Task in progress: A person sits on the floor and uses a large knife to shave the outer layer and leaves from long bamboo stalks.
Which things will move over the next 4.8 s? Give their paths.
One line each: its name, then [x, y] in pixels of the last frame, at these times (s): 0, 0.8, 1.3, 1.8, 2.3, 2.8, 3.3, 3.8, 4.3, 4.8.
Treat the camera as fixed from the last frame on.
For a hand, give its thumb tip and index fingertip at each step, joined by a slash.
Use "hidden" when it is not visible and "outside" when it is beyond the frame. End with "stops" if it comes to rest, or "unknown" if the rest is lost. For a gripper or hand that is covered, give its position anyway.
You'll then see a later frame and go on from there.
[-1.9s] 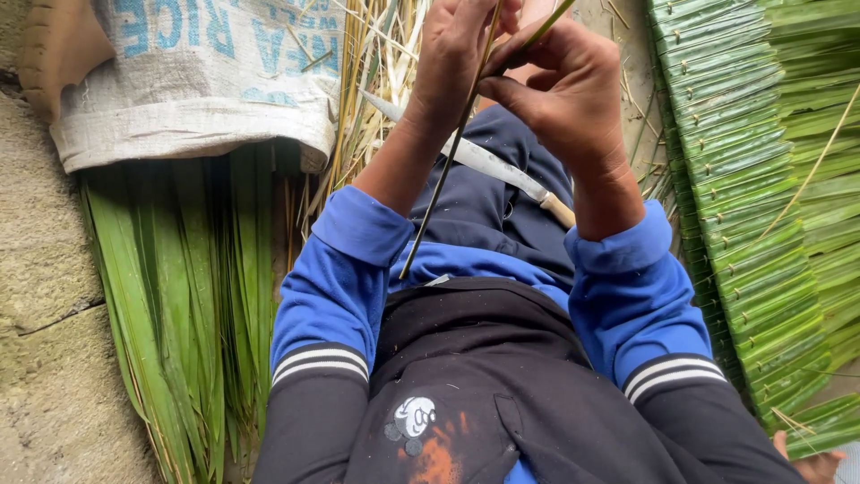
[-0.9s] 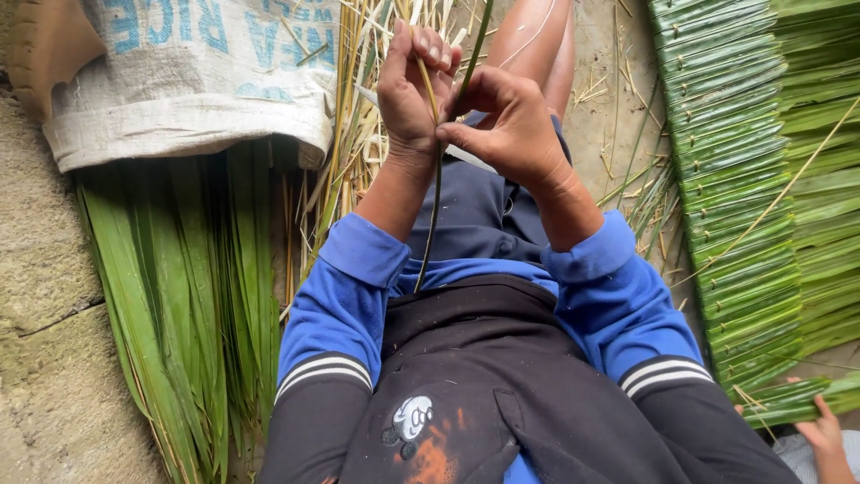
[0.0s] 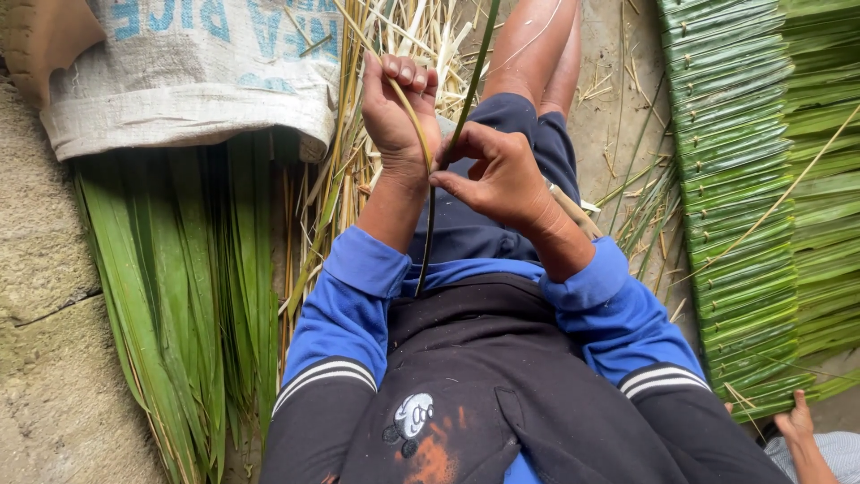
thin green bamboo strip: [481, 56] [527, 79] [511, 79] [492, 88] [495, 99] [494, 111] [512, 120] [519, 122] [511, 127] [523, 131]
thin yellow bamboo strip: [390, 78] [439, 77] [383, 86] [365, 98] [407, 103] [383, 114] [371, 127] [408, 135] [358, 139] [364, 138]
left hand: [366, 57]/[390, 80] [432, 95]/[449, 127] [388, 108]/[419, 142] [363, 117]/[394, 142] [418, 147]/[428, 179] [401, 149]/[419, 179] [383, 151]/[403, 177] [409, 168]/[426, 201] [381, 178]/[404, 205] [379, 179]/[403, 206]
right hand: [436, 181]/[445, 164] [454, 188]/[458, 172] [445, 194]/[454, 184] [436, 218]/[441, 208] [434, 215]/[441, 205] [437, 220]/[444, 211] [431, 246]/[434, 239] [432, 239]/[437, 232] [437, 255]/[439, 247] [446, 253]/[439, 253]

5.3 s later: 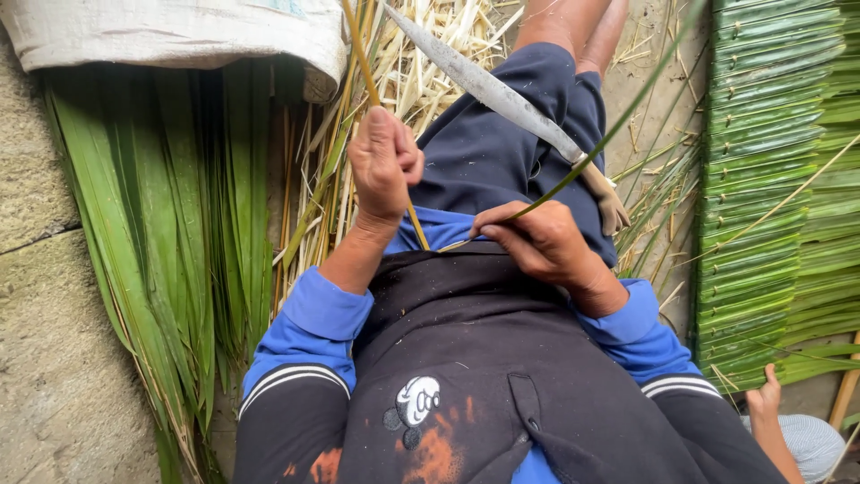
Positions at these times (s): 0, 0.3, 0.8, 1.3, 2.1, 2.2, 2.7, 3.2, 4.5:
large knife with wooden handle: [511, 105] [511, 105] [511, 105] [511, 105] [511, 105] [511, 105] [511, 105] [517, 105] [540, 125]
thin green bamboo strip: [632, 108] [755, 128] [730, 115] outside [617, 180] [617, 181] hidden hidden hidden
thin yellow bamboo strip: [367, 74] [269, 37] [325, 24] [321, 22] [324, 35] [328, 36] [359, 31] hidden hidden
left hand: [367, 116]/[400, 150] [290, 65]/[326, 100] [334, 126]/[333, 141] [337, 152]/[341, 138] [326, 164]/[331, 151] [324, 161]/[327, 149] [348, 135]/[343, 115] [401, 91]/[403, 62] [395, 86]/[402, 78]
right hand: [488, 228]/[477, 225] [695, 147]/[689, 147] [689, 159]/[682, 141] outside [582, 323]/[582, 331] [580, 337]/[581, 344] [637, 228]/[640, 230] [568, 166]/[582, 146] [567, 201]/[569, 177]

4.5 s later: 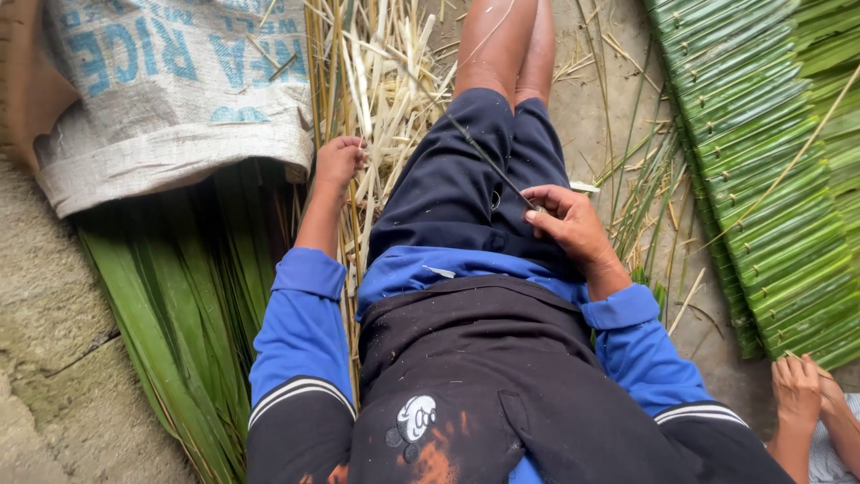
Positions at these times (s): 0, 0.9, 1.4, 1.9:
large knife with wooden handle: [484, 157] [499, 127] [559, 128] [457, 151]
left hand: [359, 154]/[363, 145] [368, 151]/[369, 131] [362, 129]/[360, 119] [374, 180]/[377, 168]
right hand: [528, 217]/[524, 195] [502, 220]/[504, 205] [534, 224]/[540, 214] [518, 228]/[495, 204]

